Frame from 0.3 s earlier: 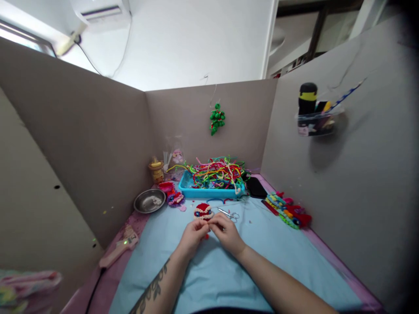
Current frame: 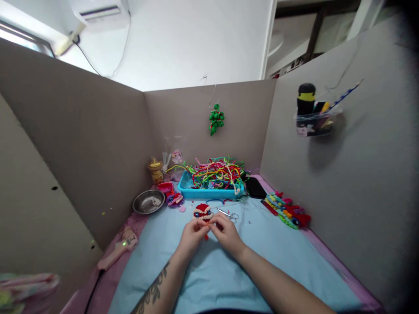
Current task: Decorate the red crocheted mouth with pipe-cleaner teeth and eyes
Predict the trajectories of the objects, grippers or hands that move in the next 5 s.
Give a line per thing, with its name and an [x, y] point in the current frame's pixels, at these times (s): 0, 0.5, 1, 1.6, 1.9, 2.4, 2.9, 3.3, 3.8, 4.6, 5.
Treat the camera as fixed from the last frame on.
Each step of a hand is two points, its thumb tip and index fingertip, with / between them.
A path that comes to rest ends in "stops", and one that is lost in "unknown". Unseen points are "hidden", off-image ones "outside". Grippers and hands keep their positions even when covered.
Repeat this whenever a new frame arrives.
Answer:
right hand: [211, 224]/[209, 226] [213, 224]/[211, 227] [210, 225]/[206, 225] [211, 224]/[208, 224] [211, 226]/[209, 228] [210, 232]/[212, 231] [213, 234]/[212, 231] [209, 226]/[212, 228] stops

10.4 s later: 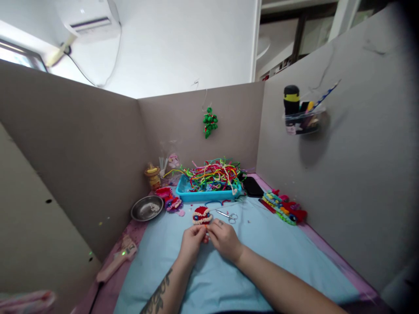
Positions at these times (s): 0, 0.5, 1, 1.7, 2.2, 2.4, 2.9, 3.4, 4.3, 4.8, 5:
left hand: [209, 228]/[210, 234] [205, 227]/[209, 231] [207, 228]/[208, 229] [207, 230]/[204, 221] [208, 228]/[207, 233] [210, 229]/[207, 237] [208, 229]/[208, 236] [209, 232]/[211, 234] [210, 229]/[211, 232] [211, 234]/[209, 239] [209, 230]/[209, 237]
right hand: [210, 230]/[208, 234] [209, 233]/[201, 232] [214, 227]/[207, 222] [210, 228]/[208, 232] [209, 229]/[208, 229] [209, 229]/[206, 230] [210, 229]/[206, 231] [211, 229]/[207, 232] [210, 229]/[207, 232] [206, 232]/[207, 234] [208, 230]/[205, 231]

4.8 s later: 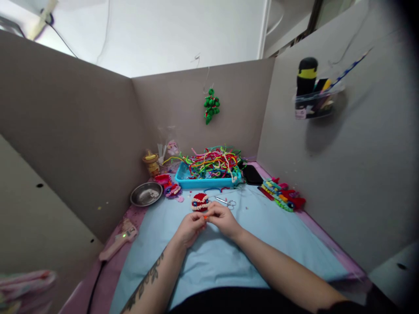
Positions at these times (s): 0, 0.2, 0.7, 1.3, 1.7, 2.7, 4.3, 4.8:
small orange pipe-cleaner ball: [205, 217] [205, 215] [206, 214] [205, 213] [204, 214] [193, 188] [187, 185] hidden
left hand: [208, 218]/[206, 222] [206, 214]/[207, 221] [208, 215]/[209, 221] [207, 214]/[206, 220] [204, 210]/[207, 218] [194, 186]/[195, 188] [188, 182]/[187, 187] unknown
right hand: [204, 216]/[204, 218] [206, 214]/[203, 215] [208, 215]/[201, 215] [208, 214]/[203, 212] [208, 212]/[204, 213] [227, 195]/[224, 197] [201, 153]/[201, 153] [198, 148]/[200, 151]

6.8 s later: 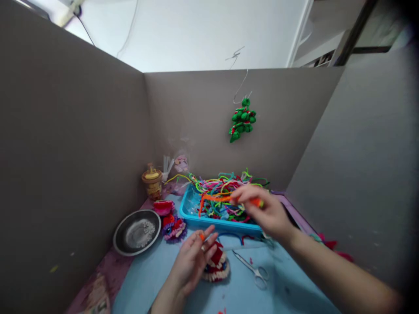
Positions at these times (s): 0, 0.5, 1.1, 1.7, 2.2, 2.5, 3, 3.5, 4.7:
small orange pipe-cleaner ball: [202, 235] [177, 224] [232, 300] [230, 296] [233, 301] outside outside outside [233, 296]
long orange pipe cleaner: [221, 200] [211, 266] outside outside [240, 307] outside outside outside outside
left hand: [201, 235]/[203, 236] [178, 222]/[180, 221] [234, 305]/[229, 288] [232, 302]/[233, 286] [232, 301]/[226, 284] outside/[220, 293] outside/[221, 285] outside/[221, 295] [231, 302]/[232, 297]
right hand: [245, 205]/[240, 207] [255, 289]/[244, 285] outside [241, 310]/outside [240, 302]/[238, 304] outside/[232, 306] outside outside [233, 306]/[230, 300]

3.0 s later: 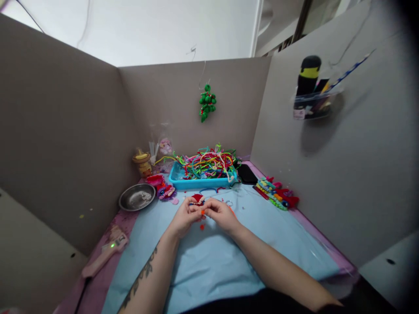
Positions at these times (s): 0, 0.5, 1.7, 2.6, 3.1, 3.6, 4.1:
small orange pipe-cleaner ball: [202, 212] [202, 216] [204, 206] [204, 203] [206, 207] [200, 206] [202, 207]
long orange pipe cleaner: [229, 209] [227, 208] [213, 219] [212, 218] [215, 223] [215, 224] [215, 226]
left hand: [204, 213]/[197, 204] [206, 216]/[197, 208] [202, 208]/[203, 206] [204, 207]/[204, 214] [205, 211]/[206, 206] [200, 206]/[202, 208] [202, 209]/[204, 203]

